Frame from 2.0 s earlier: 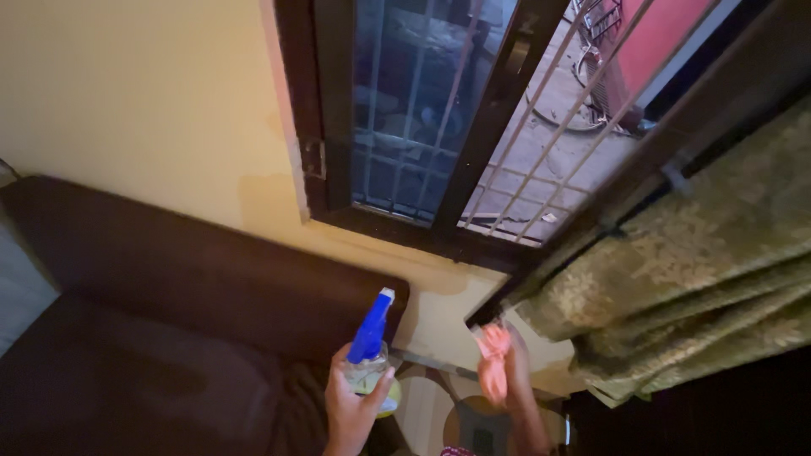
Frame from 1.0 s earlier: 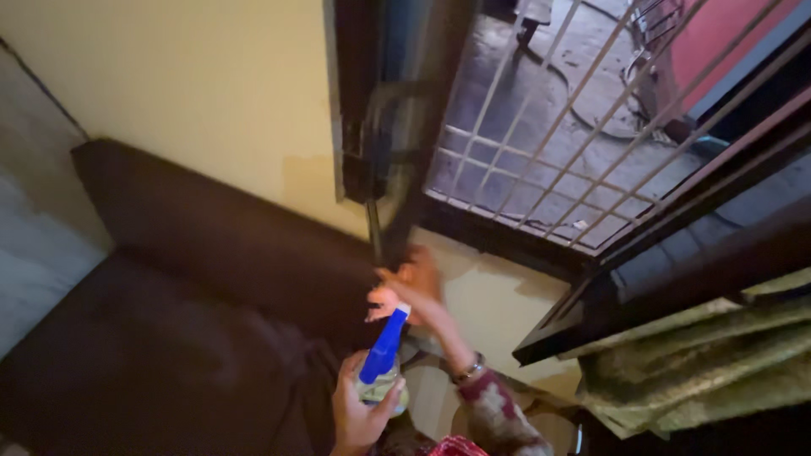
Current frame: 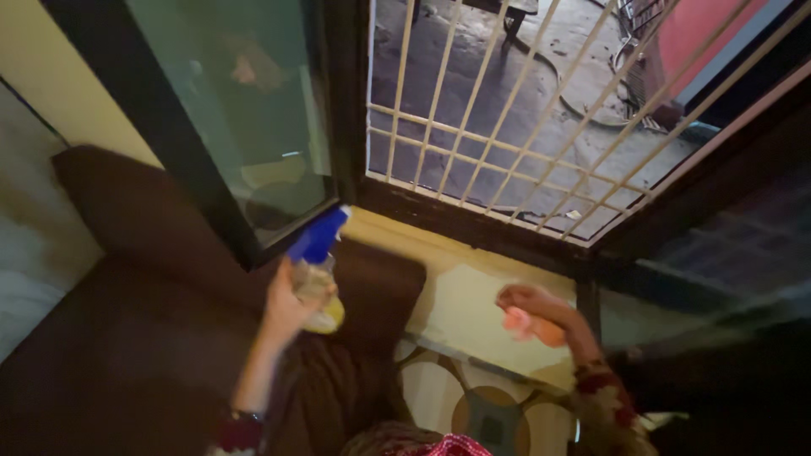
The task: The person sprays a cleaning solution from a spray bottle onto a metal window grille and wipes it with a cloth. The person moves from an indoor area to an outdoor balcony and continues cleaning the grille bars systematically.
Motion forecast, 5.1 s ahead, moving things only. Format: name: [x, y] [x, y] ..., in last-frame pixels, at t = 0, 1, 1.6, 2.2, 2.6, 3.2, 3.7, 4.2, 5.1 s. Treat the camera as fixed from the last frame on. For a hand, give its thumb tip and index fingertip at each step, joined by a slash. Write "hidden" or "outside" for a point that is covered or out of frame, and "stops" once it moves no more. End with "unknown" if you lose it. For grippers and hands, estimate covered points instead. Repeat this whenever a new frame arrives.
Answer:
spray bottle with blue nozzle: [316, 275] [272, 223] outside outside outside outside outside outside outside
orange cloth: [530, 326] [588, 347] outside outside hidden hidden outside outside outside
dark-framed glass window shutter: [228, 108] [207, 75] [283, 150] stops
dark-framed glass window shutter: [716, 266] [772, 278] [718, 288] stops
left hand: [332, 287]/[307, 257] [288, 238]/[267, 207] outside outside outside outside outside outside outside
right hand: [506, 302]/[503, 303] [589, 312]/[573, 321] outside outside unknown

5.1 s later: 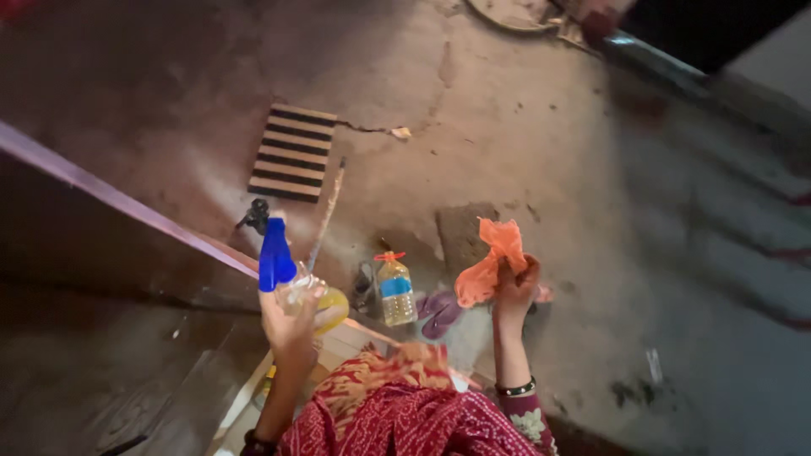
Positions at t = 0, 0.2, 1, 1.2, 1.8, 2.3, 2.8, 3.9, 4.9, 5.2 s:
spray bottle with blue nozzle: [297, 286] [309, 199] outside outside outside outside outside outside outside outside
orange cloth: [492, 260] [483, 185] outside outside outside outside outside outside outside outside
left hand: [319, 292]/[286, 269] [328, 197]/[295, 182] outside outside outside outside outside outside outside outside
right hand: [506, 260]/[518, 256] [495, 180]/[507, 176] outside outside outside outside outside outside outside outside

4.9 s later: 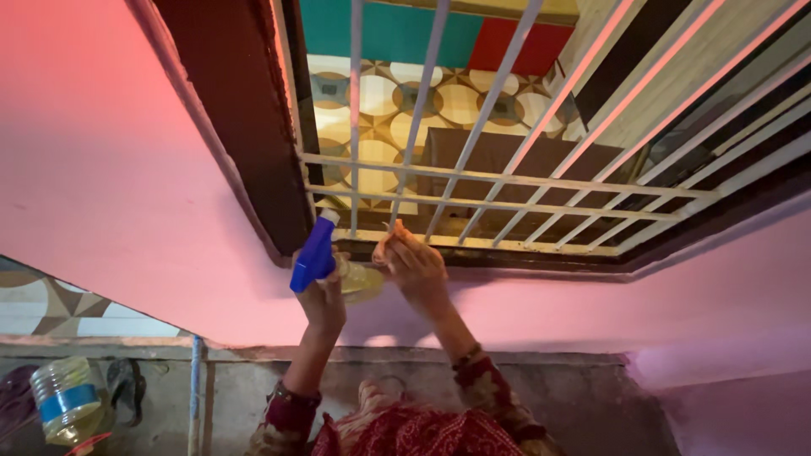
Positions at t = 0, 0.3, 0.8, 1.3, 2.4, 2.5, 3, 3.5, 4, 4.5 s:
spray bottle with blue nozzle: [332, 263] [345, 262] [373, 266] [381, 254] [469, 246] [469, 246] [466, 263] [472, 262] [475, 272] [472, 258]
orange cloth: [389, 246] [525, 252] [461, 252] [459, 245] [574, 235] [575, 237] [574, 244] [605, 264] [579, 239] [611, 253]
left hand: [335, 264]/[323, 248] [348, 261]/[341, 249] [381, 263]/[364, 250] [408, 255]/[365, 244] [481, 250]/[452, 239] [480, 253]/[454, 239] [480, 266]/[453, 250] [483, 266]/[459, 248] [485, 270]/[463, 255] [488, 263]/[463, 249]
right hand: [398, 258]/[394, 244] [512, 257]/[517, 248] [463, 253]/[462, 242] [461, 261]/[461, 254] [570, 238]/[575, 231] [570, 246]/[578, 233] [574, 247]/[578, 236] [591, 274]/[588, 272] [566, 256]/[578, 239] [609, 258]/[610, 242]

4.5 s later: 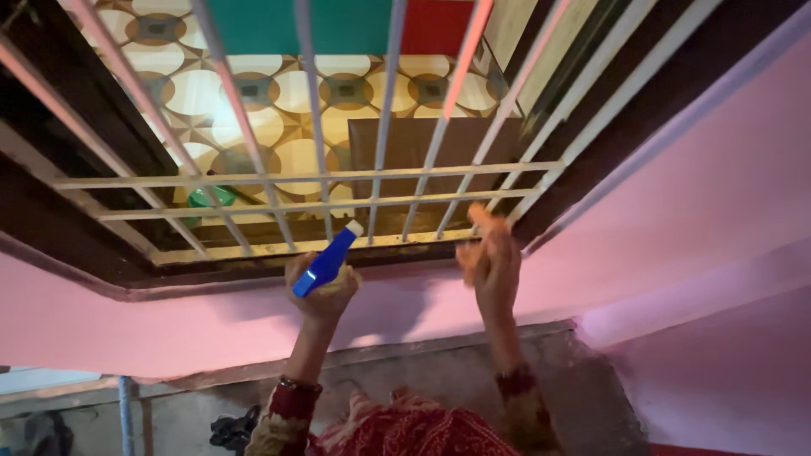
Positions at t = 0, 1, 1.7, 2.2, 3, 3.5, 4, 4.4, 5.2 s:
spray bottle with blue nozzle: [328, 266] [370, 257] [364, 250] [365, 250] [374, 290] [300, 273] [225, 262] [172, 268] [187, 257]
orange cloth: [482, 237] [476, 232] [480, 212] [474, 212] [532, 173] [527, 175] [368, 201] [406, 171] [422, 177]
left hand: [352, 268]/[313, 258] [386, 255]/[352, 246] [384, 255]/[348, 242] [382, 257]/[347, 246] [377, 282]/[348, 272] [326, 269]/[294, 266] [253, 257]/[211, 257] [201, 260]/[156, 257] [215, 260]/[160, 252]
right hand: [480, 243]/[479, 226] [486, 241]/[487, 228] [487, 230]/[488, 215] [465, 233]/[468, 224] [508, 182]/[511, 166] [503, 183]/[511, 173] [364, 223]/[366, 207] [377, 172]/[384, 149] [377, 189]/[401, 170]

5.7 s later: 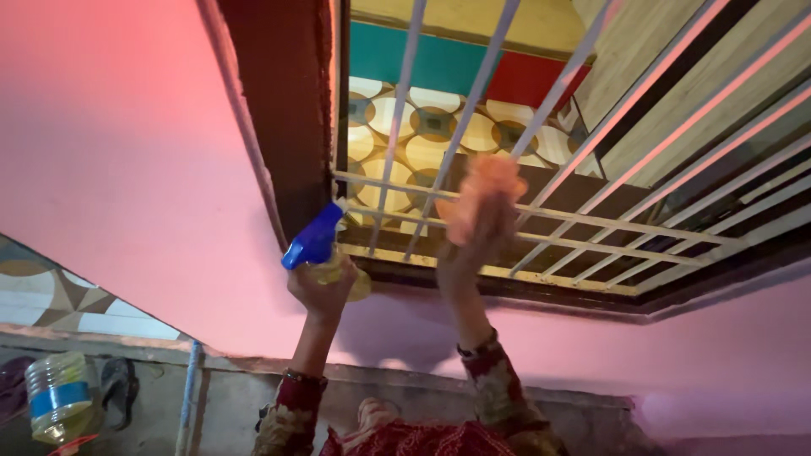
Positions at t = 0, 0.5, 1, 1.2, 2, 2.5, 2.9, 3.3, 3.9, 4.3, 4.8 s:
spray bottle with blue nozzle: [326, 255] [334, 256] [319, 248] [329, 251] [334, 255] [345, 260] [358, 264] [392, 263] [438, 267] [475, 272] [498, 269]
orange cloth: [483, 195] [517, 209] [485, 203] [523, 207] [393, 215] [432, 220] [430, 269] [449, 257] [491, 266] [538, 249] [589, 246]
left hand: [347, 257]/[312, 249] [356, 258]/[320, 242] [340, 255]/[303, 241] [348, 255]/[314, 241] [355, 261]/[318, 243] [366, 267]/[330, 248] [381, 271]/[347, 256] [409, 272]/[378, 253] [454, 274]/[424, 258] [491, 280]/[461, 265] [515, 278]/[484, 259]
right hand: [450, 213]/[459, 208] [479, 221]/[491, 205] [463, 212]/[469, 193] [479, 217]/[493, 199] [365, 264]/[378, 228] [426, 240]/[419, 225] [428, 280]/[427, 267] [442, 270]/[440, 257] [481, 283]/[482, 275] [518, 260]/[527, 256] [577, 263]/[588, 251]

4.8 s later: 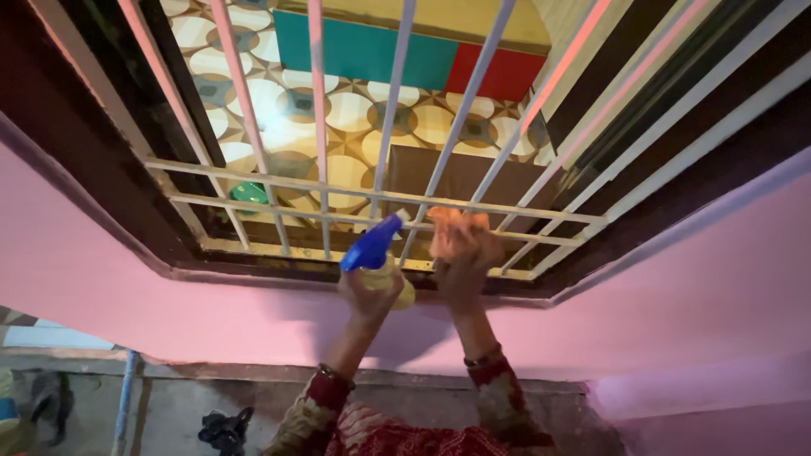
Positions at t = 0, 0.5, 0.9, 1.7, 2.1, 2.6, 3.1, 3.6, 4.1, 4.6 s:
spray bottle with blue nozzle: [376, 258] [403, 254] [402, 253] [424, 253] [430, 261] [429, 263] [427, 263] [428, 263] [427, 258] [419, 258]
orange cloth: [459, 231] [486, 245] [481, 249] [485, 252] [567, 216] [541, 266] [496, 274] [539, 242] [563, 241] [502, 280]
left hand: [397, 267]/[360, 249] [414, 261]/[386, 239] [413, 260]/[384, 239] [441, 258]/[410, 238] [443, 263]/[415, 249] [443, 266]/[416, 249] [441, 267]/[414, 250] [442, 266]/[415, 248] [442, 265]/[412, 246] [433, 265]/[404, 244]
right hand: [448, 248]/[457, 236] [486, 262]/[486, 238] [472, 252]/[473, 243] [481, 271]/[482, 261] [549, 237]/[558, 226] [536, 283]/[538, 263] [498, 279]/[500, 266] [532, 248]/[535, 238] [546, 256]/[552, 243] [504, 293]/[501, 279]

